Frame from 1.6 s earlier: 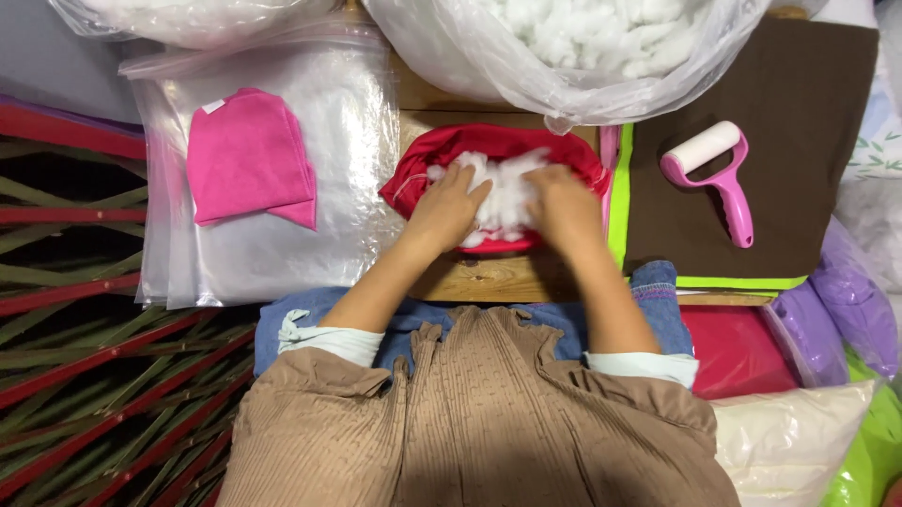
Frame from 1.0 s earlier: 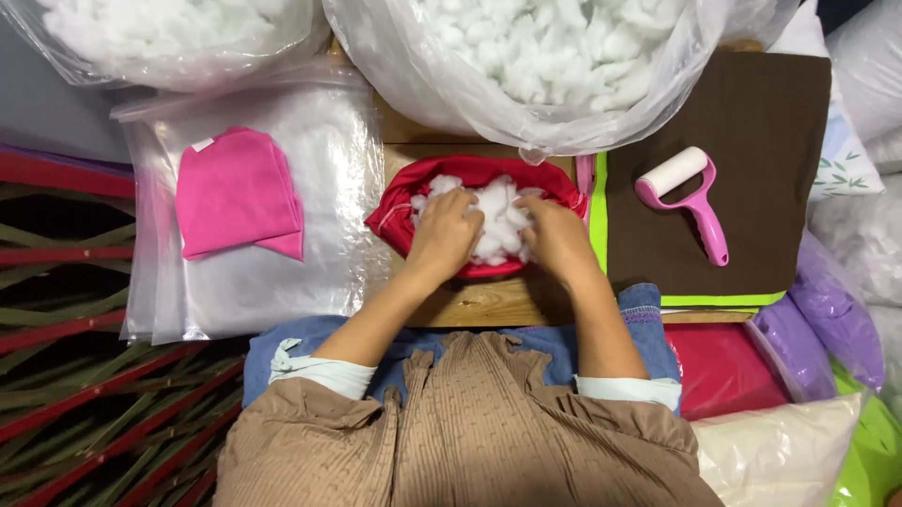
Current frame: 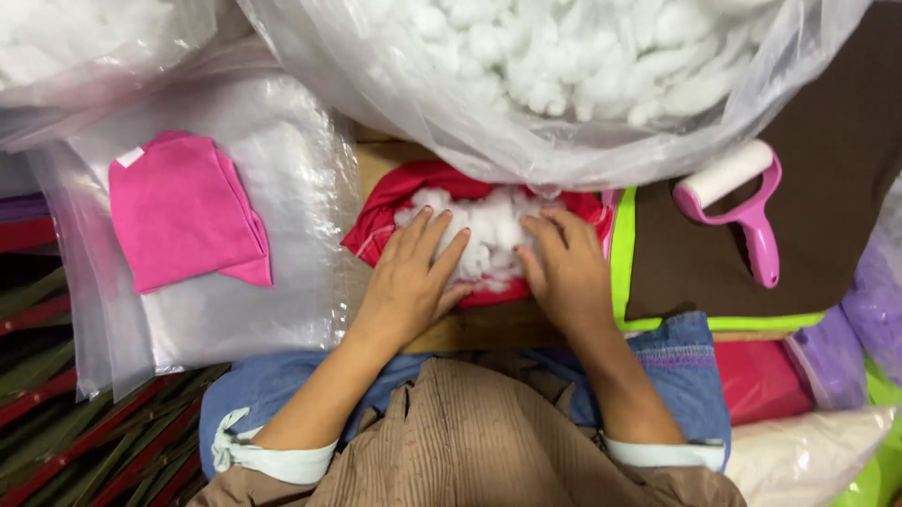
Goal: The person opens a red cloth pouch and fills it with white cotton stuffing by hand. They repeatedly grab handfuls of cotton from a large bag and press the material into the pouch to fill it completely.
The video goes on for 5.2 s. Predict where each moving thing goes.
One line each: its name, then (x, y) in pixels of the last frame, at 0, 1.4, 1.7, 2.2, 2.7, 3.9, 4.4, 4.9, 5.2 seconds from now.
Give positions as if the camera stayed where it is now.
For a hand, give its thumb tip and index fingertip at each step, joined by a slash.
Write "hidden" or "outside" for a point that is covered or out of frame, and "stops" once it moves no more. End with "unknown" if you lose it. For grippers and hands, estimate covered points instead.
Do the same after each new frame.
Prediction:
handful of white cotton stuffing: hidden (614, 74) (666, 257) (469, 268) (461, 252) hidden hidden hidden hidden
left hand: (466, 291)/(466, 232) (506, 124)/(526, 130) (575, 269)/(567, 279) (452, 285)/(453, 271) (421, 243)/(427, 239) (468, 315)/(459, 230) (458, 306)/(469, 239) (494, 203)/(510, 155) outside
right hand: (522, 245)/(527, 217) (649, 97)/(647, 42) (709, 257)/(714, 220) (487, 302)/(477, 256) (498, 247)/(494, 237) (510, 294)/(494, 231) (544, 298)/(512, 235) (546, 235)/(547, 165) outside

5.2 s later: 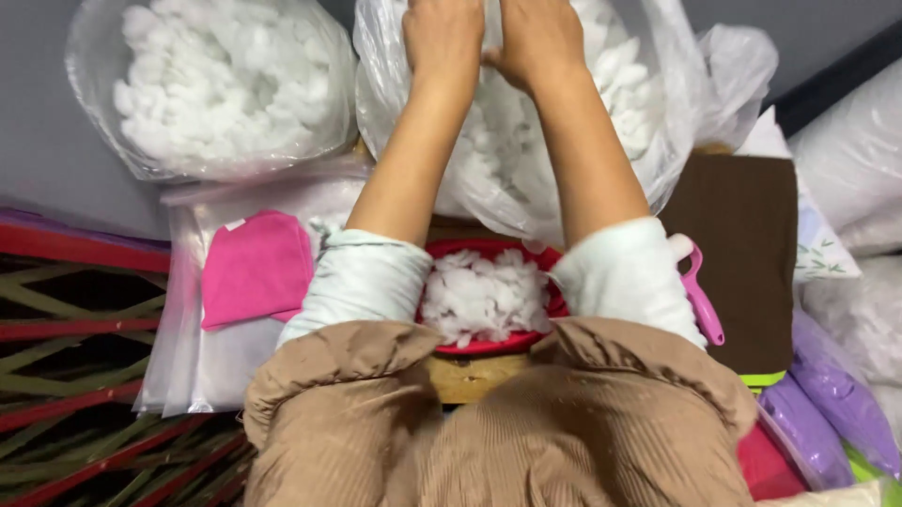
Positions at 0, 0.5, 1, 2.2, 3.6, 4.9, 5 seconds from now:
handful of white cotton stuffing: hidden (541, 95) (575, 143) (494, 291) hidden hidden hidden
left hand: (455, 7)/(468, 12) (484, 98)/(488, 93) (532, 154)/(524, 160) (474, 340)/(485, 279) (470, 338)/(482, 280) (465, 329)/(471, 278) (465, 328)/(470, 277)
right hand: (481, 56)/outside (582, 122)/(574, 91) (621, 167)/(626, 156) (503, 301)/(505, 278) (510, 327)/(505, 268) (524, 323)/(495, 275) (530, 318)/(503, 272)

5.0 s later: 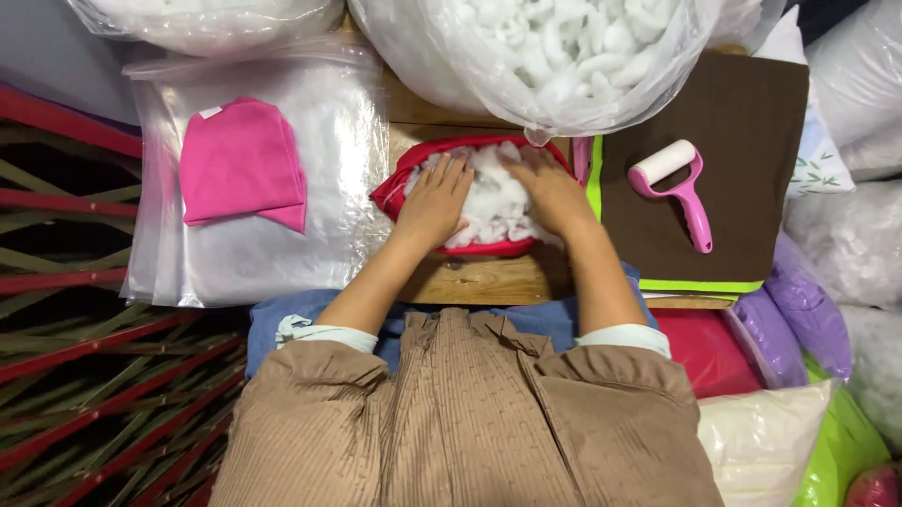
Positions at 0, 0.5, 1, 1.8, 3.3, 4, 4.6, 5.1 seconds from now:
handful of white cotton stuffing: hidden hidden hidden hidden (591, 33) (480, 194) (489, 191) hidden
left hand: (463, 225)/(469, 173) (490, 217)/(499, 184) (482, 220)/(488, 196) (434, 239)/(459, 167) (550, 55)/(553, 67) (457, 197)/(462, 188) (489, 244)/(493, 190) (456, 261)/(460, 236)
right hand: (529, 215)/(504, 166) (533, 224)/(507, 172) (517, 184)/(507, 171) (465, 243)/(461, 168) (618, 63)/(601, 57) (504, 202)/(501, 191) (509, 227)/(501, 171) (496, 253)/(493, 223)

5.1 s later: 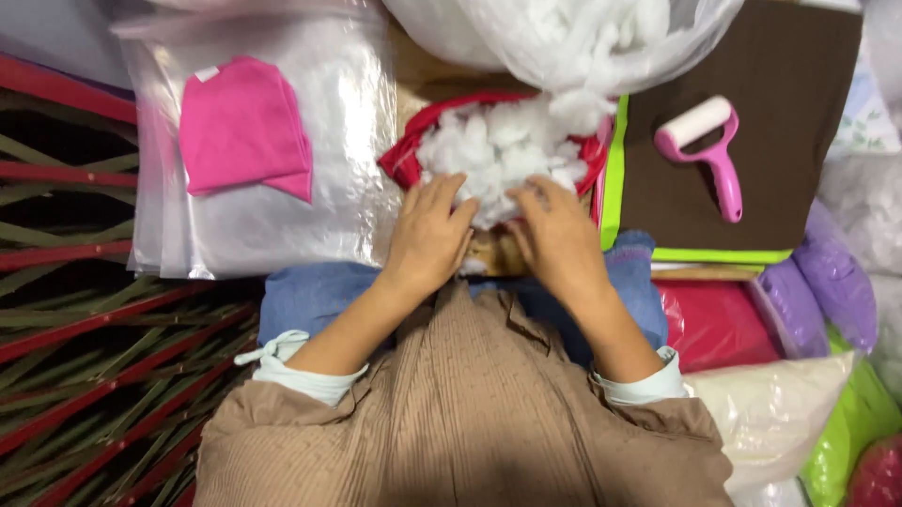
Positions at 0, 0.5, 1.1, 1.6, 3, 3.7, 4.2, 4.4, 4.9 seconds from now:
left hand: (468, 233)/(473, 206) (455, 263)/(459, 265) (491, 181)/(503, 146) (518, 168)/(532, 126) (578, 105)/(588, 97) (503, 219)/(504, 151) (466, 180)/(468, 132) (480, 204)/(494, 127) (509, 206)/(518, 153)
right hand: (512, 225)/(509, 193) (485, 270)/(482, 267) (511, 152)/(518, 161) (600, 128)/(621, 112) (589, 119)/(611, 109) (507, 146)/(513, 110) (511, 161)/(517, 138) (550, 191)/(562, 130) (570, 186)/(568, 169)

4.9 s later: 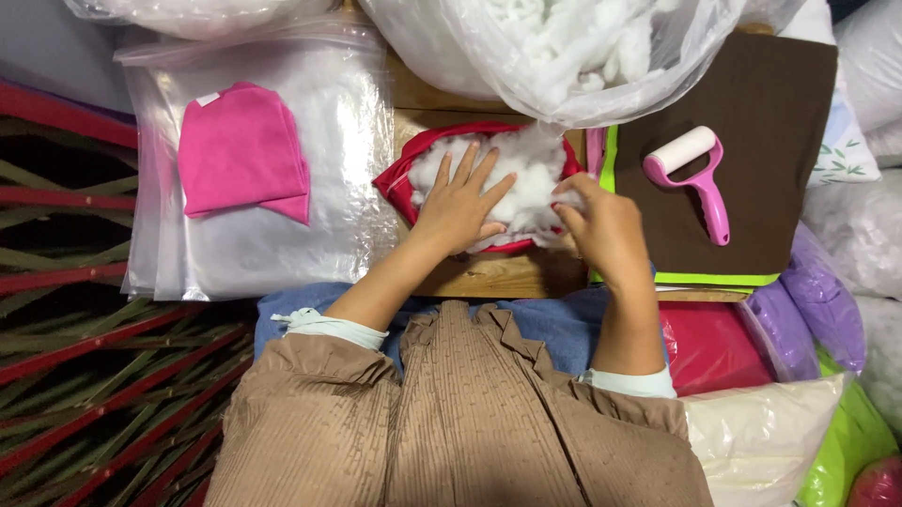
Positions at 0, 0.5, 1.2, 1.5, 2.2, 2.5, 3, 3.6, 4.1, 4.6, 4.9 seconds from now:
left hand: (502, 230)/(510, 179) (468, 248)/(459, 156) (461, 219)/(472, 161) (497, 247)/(518, 163) (488, 253)/(511, 182) (483, 253)/(493, 184) (461, 224)/(483, 173) (475, 240)/(480, 166) (480, 227)/(485, 157) (505, 243)/(502, 173) (410, 164)/(398, 152)
right hand: (560, 211)/(558, 195) (473, 183)/(477, 153) (517, 193)/(517, 175) (547, 223)/(557, 183) (545, 232)/(548, 195) (499, 230)/(500, 153) (516, 225)/(508, 164) (490, 200)/(488, 157) (485, 216)/(485, 167) (507, 219)/(519, 177) (483, 203)/(495, 153)

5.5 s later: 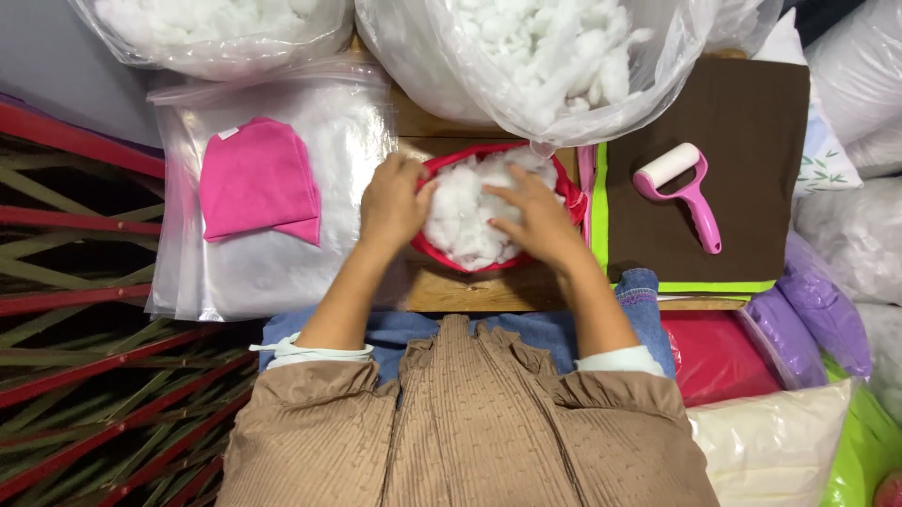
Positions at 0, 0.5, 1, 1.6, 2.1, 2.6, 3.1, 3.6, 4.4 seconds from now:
left hand: (432, 185)/(423, 177) (492, 244)/(504, 201) (458, 238)/(477, 190) (465, 241)/(479, 184) (488, 240)/(492, 195) (410, 194)/(405, 190) (427, 196)/(426, 193) (405, 210)/(410, 203) (418, 232)/(435, 181)
right hand: (489, 222)/(479, 188) (590, 188)/(594, 186) (492, 234)/(494, 194) (496, 243)/(492, 178) (507, 240)/(498, 193) (567, 200)/(582, 195) (560, 191)/(556, 188) (573, 221)/(577, 199) (570, 207)/(576, 178)

